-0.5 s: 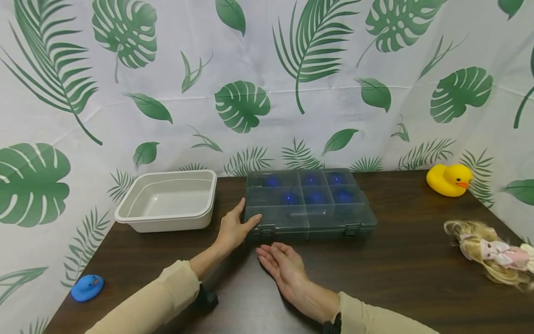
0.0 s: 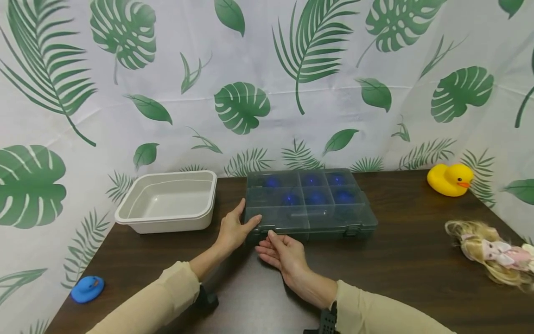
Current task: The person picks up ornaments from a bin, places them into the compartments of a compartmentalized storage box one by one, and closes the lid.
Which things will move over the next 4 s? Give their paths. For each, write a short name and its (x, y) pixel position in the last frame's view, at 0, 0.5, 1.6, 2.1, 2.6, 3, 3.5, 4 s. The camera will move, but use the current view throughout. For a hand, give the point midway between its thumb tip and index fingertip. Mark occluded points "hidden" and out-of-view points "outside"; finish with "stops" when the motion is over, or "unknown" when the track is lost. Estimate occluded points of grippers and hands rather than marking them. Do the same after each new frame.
left hand: (253, 206) (254, 207) (352, 218) stops
right hand: (269, 234) (272, 236) (363, 240) (362, 240) (361, 240) (362, 241) (361, 241) (359, 232)

